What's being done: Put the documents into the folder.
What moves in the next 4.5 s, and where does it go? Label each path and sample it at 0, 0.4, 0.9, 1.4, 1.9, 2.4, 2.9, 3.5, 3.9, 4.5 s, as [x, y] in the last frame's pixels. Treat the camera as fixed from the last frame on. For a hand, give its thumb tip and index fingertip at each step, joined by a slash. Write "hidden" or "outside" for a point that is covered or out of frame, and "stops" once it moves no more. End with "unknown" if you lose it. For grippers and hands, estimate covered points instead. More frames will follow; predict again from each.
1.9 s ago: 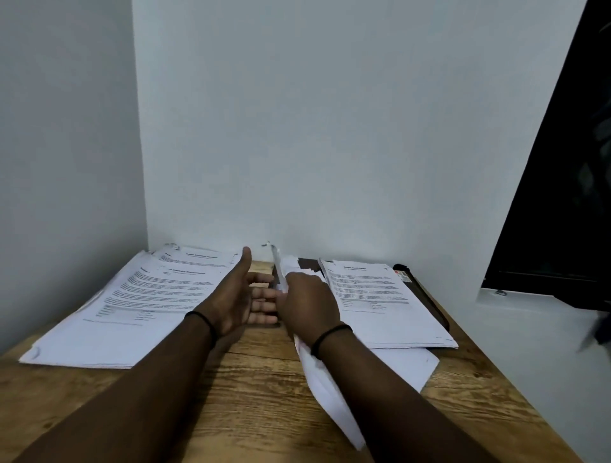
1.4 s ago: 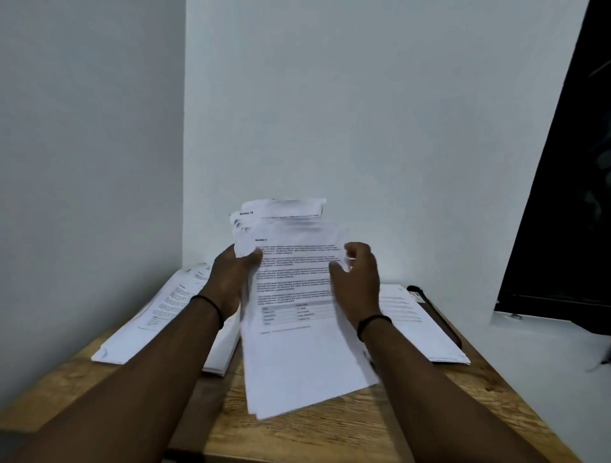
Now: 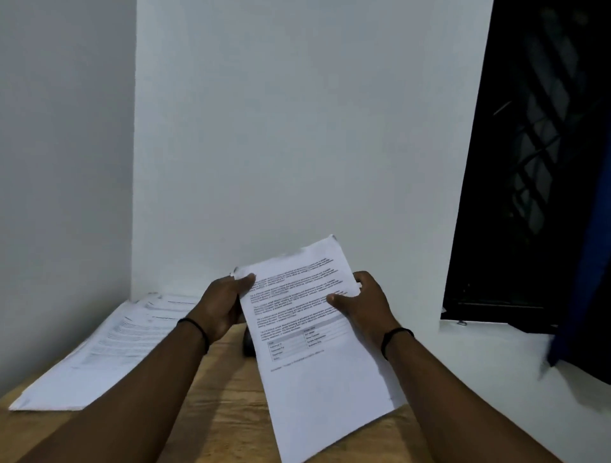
stack of printed sheets: [320, 344] [311, 365] [321, 372] [326, 373] [325, 370] [327, 366] [327, 370] [328, 369] [331, 369] [326, 368]
left hand: [255, 279]/[262, 280] [254, 313]/[260, 312] [248, 301]/[264, 317] [245, 314]/[263, 322] [250, 314]/[266, 321] [257, 331]/[265, 324] [256, 333]/[263, 325] [257, 309]/[269, 319] [251, 311]/[267, 319] [257, 315]/[272, 320]
right hand: [327, 300]/[341, 284] [275, 319]/[286, 310] [259, 333]/[273, 348] [283, 325]/[279, 302] [267, 328]/[268, 340] [284, 320]/[288, 296] [280, 320]/[282, 293] [264, 323]/[271, 318] [290, 315]/[294, 294] [269, 324]/[271, 338]

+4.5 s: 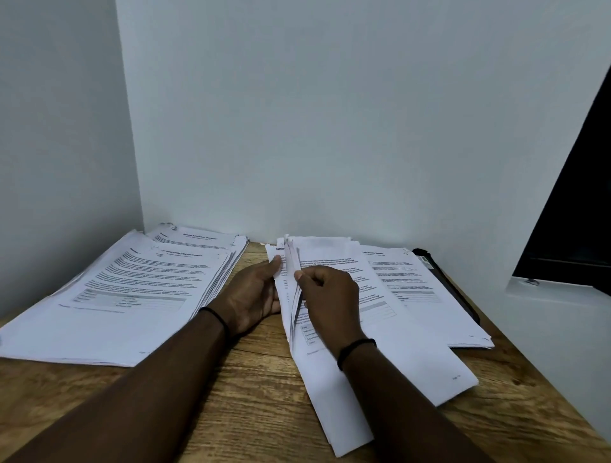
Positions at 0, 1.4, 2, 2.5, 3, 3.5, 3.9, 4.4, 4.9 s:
stack of printed sheets: [370, 332] [377, 341] [379, 334] [378, 338] [375, 334] [329, 308] [326, 203] [300, 256] [270, 303]
left hand: [281, 257]/[301, 265] [281, 246]/[305, 270] [284, 270]/[303, 273] [288, 272]/[304, 274] [292, 246]/[317, 266] [274, 245]/[287, 241] [262, 74]/[263, 120] [255, 223]/[241, 254] [237, 262]/[226, 278]
right hand: [297, 270]/[299, 288] [301, 269]/[301, 281] [326, 262]/[327, 254] [281, 276]/[296, 275] [293, 258]/[310, 225] [353, 250]/[397, 244] [399, 153]/[401, 162] [356, 252]/[354, 265] [357, 323]/[370, 290]

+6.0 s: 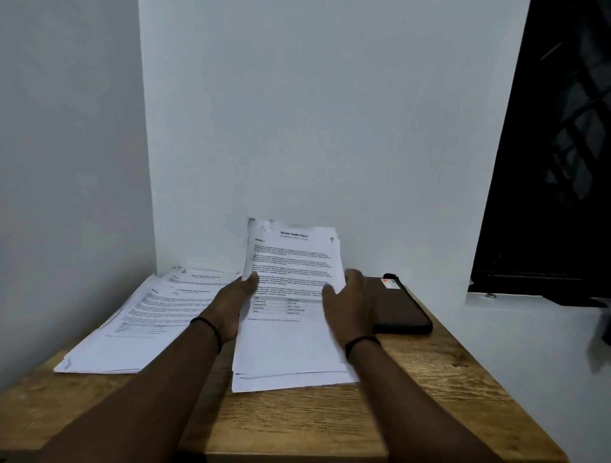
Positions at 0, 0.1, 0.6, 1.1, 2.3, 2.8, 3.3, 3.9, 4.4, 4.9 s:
stack of printed sheets titled Sample Health Report: [292, 301] [300, 290] [327, 289] [323, 278] [326, 288] [326, 264] [326, 284] [340, 329] [356, 321] [342, 318]
left hand: [256, 275]/[266, 276] [259, 267]/[271, 267] [296, 230]/[298, 231] [289, 210]/[286, 236] [257, 206]/[275, 241] [265, 207]/[276, 238] [273, 228]/[274, 255] [290, 292]/[293, 292] [283, 302]/[296, 298] [268, 305]/[284, 296]
right hand: [326, 284]/[342, 275] [338, 274]/[354, 280] [363, 240]/[367, 244] [365, 230]/[370, 241] [419, 223]/[382, 245] [406, 220]/[383, 243] [391, 244]/[384, 271] [350, 268]/[360, 266] [291, 313]/[295, 303] [279, 318]/[288, 322]

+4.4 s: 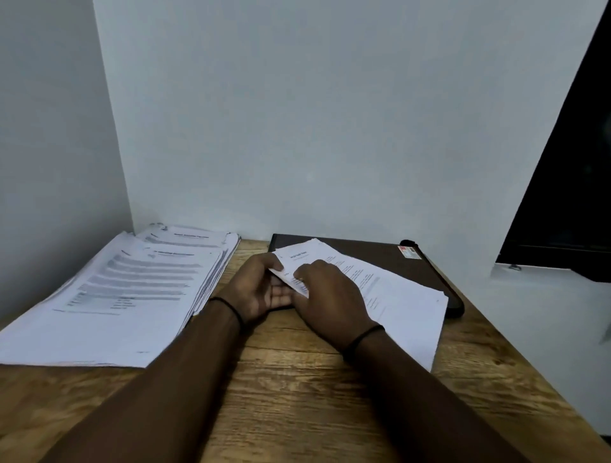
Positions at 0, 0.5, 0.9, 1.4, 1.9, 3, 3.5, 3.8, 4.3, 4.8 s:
stack of printed sheets titled Sample Health Report: [372, 301] [354, 296] [355, 298] [358, 297] [360, 300] [363, 304] [365, 302] [369, 304] stops
left hand: [282, 274]/[298, 269] [263, 277]/[283, 266] [272, 259]/[287, 266] [270, 261]/[287, 268] [269, 261]/[285, 268] [269, 270]/[285, 275] stops
right hand: [292, 289]/[297, 276] [276, 295]/[287, 300] [280, 292]/[289, 305] [277, 290]/[292, 302] [295, 283]/[278, 266] [275, 290]/[289, 297] [344, 258]/[328, 243] [281, 282]/[291, 276] [280, 287]/[293, 293] [331, 262]/[317, 251]

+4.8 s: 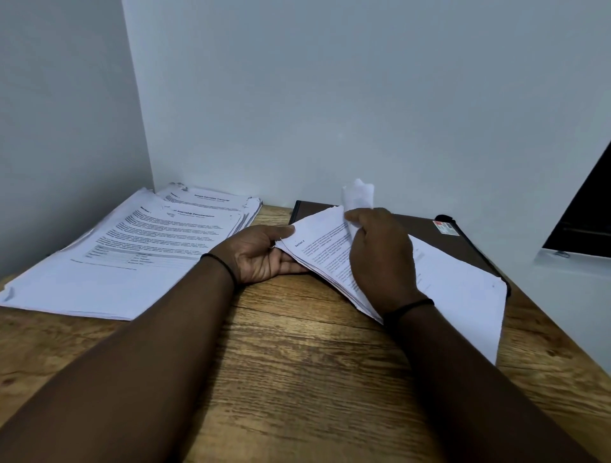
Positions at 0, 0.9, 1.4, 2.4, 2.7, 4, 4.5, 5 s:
stack of printed sheets titled Sample Health Report: [406, 279] [403, 277] [408, 278] [409, 278] [408, 280] [412, 281] [413, 281] [417, 284]
right hand: [365, 227]/[349, 215] [372, 220]/[355, 199] [306, 254]/[316, 262] [338, 235]/[326, 227] [311, 252]/[310, 253] [312, 250]/[307, 246] [363, 218]/[363, 191] [301, 255]/[316, 256]

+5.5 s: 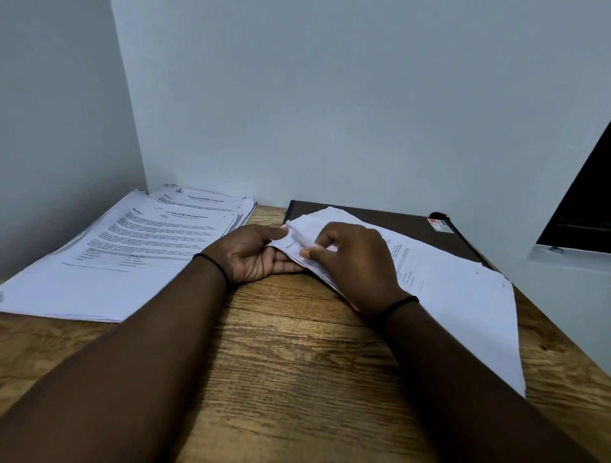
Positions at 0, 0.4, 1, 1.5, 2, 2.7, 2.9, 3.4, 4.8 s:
stack of printed sheets titled Sample Health Report: [412, 284] [415, 284] [414, 284] [417, 286] [402, 273] [373, 220] [377, 170] [365, 204] [372, 205]
left hand: [289, 236]/[302, 239] [289, 235]/[302, 238] [289, 233]/[304, 241] [288, 232]/[302, 239] [301, 214]/[313, 222] [307, 117]/[312, 102] [319, 83]/[317, 93] [328, 78]/[328, 83] [301, 26]/[329, 38]
right hand: [302, 246]/[318, 251] [377, 212]/[372, 182] [304, 244]/[308, 254] [370, 211]/[355, 202] [293, 241]/[300, 209] [410, 161]/[416, 150] [431, 127]/[439, 119] [430, 121]/[432, 113] [344, 27]/outside

